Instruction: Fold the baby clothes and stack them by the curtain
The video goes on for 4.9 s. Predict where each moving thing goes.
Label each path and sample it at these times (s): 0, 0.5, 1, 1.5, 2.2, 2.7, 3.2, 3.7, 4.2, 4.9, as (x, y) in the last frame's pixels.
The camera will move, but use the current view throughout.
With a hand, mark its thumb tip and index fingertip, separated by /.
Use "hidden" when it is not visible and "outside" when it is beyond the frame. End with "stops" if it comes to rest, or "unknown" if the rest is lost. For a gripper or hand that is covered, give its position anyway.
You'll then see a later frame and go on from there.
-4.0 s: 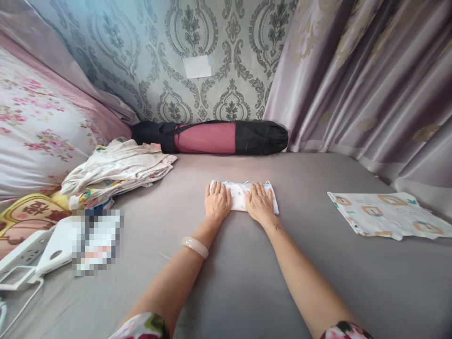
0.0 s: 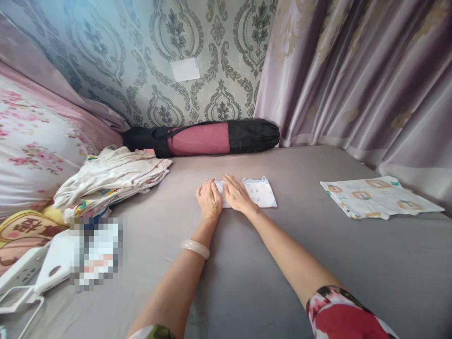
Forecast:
folded white baby garment: (242, 194) (242, 194) (242, 194) (242, 194) (241, 195) (240, 196) (240, 195) (240, 193) (241, 180) (241, 205)
left hand: (213, 185)/(216, 180) (233, 194)/(234, 186) (237, 194)/(233, 185) (236, 193)/(231, 185) (222, 186)/(225, 187) (220, 187)/(221, 182) (220, 187)/(222, 184) (216, 184)/(220, 182) (217, 174)/(218, 173) (207, 217)/(220, 215)
right hand: (225, 187)/(223, 179) (239, 194)/(237, 185) (245, 191)/(246, 181) (248, 190)/(251, 182) (261, 185)/(256, 185) (250, 180)/(255, 178) unknown

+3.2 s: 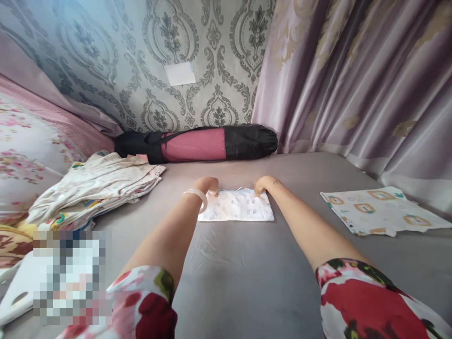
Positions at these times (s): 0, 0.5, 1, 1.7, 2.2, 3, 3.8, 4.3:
folded white baby garment: (236, 205) (235, 204) (235, 192) (235, 220) stops
left hand: (214, 197)/(216, 193) (210, 194)/(215, 191) (209, 185)/(210, 183) (197, 232)/(212, 229) (223, 216)/(227, 208) (234, 214)/(231, 203) (231, 213)/(232, 202) (229, 211)/(229, 203)

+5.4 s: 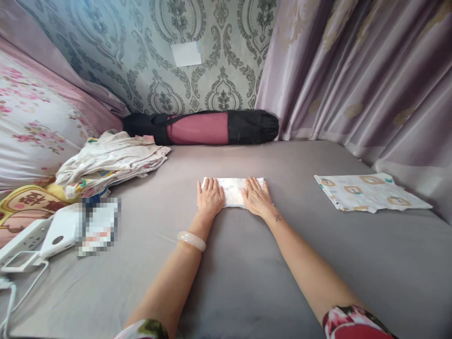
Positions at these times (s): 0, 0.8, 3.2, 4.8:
folded white baby garment: (234, 192) (234, 192) (369, 185) (350, 184)
left hand: (221, 188)/(217, 179) (215, 187)/(210, 179) (336, 183)/(332, 184) (288, 186)/(283, 180)

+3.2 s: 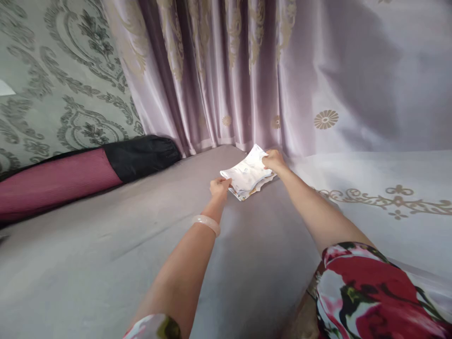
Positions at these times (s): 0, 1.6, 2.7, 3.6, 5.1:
left hand: (230, 179)/(229, 181) (198, 200)/(194, 195) (180, 233)/(183, 225) unknown
right hand: (262, 161)/(262, 159) (257, 164)/(258, 164) (217, 187)/(217, 173) (141, 251)/(149, 232) (140, 251)/(146, 233)

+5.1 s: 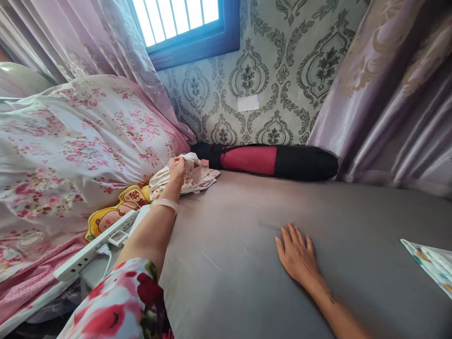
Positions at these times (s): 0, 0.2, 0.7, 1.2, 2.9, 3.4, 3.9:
cream printed long-sleeve baby shirt: (191, 172) (213, 166) (288, 268) (292, 276) (307, 187) (297, 182) (300, 184)
left hand: (187, 156)/(185, 158) (208, 153)/(207, 155) (288, 197)/(281, 198) (291, 212)/(284, 217) (257, 147)/(255, 149) (261, 149)/(259, 152) unknown
right hand: (280, 240)/(283, 229) (280, 240)/(283, 228) (333, 218)/(318, 217) (305, 226)/(300, 228) (356, 164)/(354, 161) (350, 157)/(354, 159) (355, 152)/(349, 157)

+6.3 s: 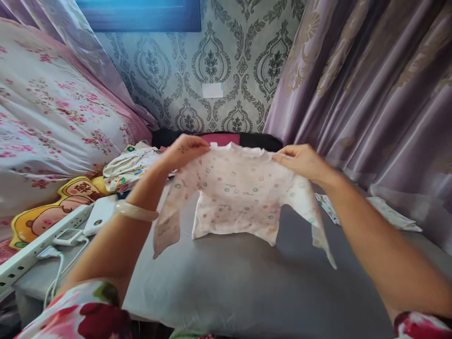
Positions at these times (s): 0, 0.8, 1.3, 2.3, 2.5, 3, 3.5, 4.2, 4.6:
cream printed long-sleeve baby shirt: (239, 190) (238, 210) (238, 210) (238, 205) (237, 205) (239, 205) (239, 205) (239, 204) (238, 208)
left hand: (210, 151)/(209, 154) (217, 181)/(219, 181) (226, 177)/(223, 180) (197, 190)/(193, 195) (196, 196)/(192, 199) (193, 177)/(190, 178) (187, 179)/(186, 175) (211, 209)/(208, 204) (211, 216)/(208, 212)
right hand: (272, 157)/(273, 161) (257, 183)/(256, 184) (251, 181)/(250, 180) (288, 212)/(292, 215) (290, 217)/(294, 218) (301, 192)/(300, 191) (310, 191)/(308, 188) (264, 224)/(278, 234) (268, 232)/(285, 243)

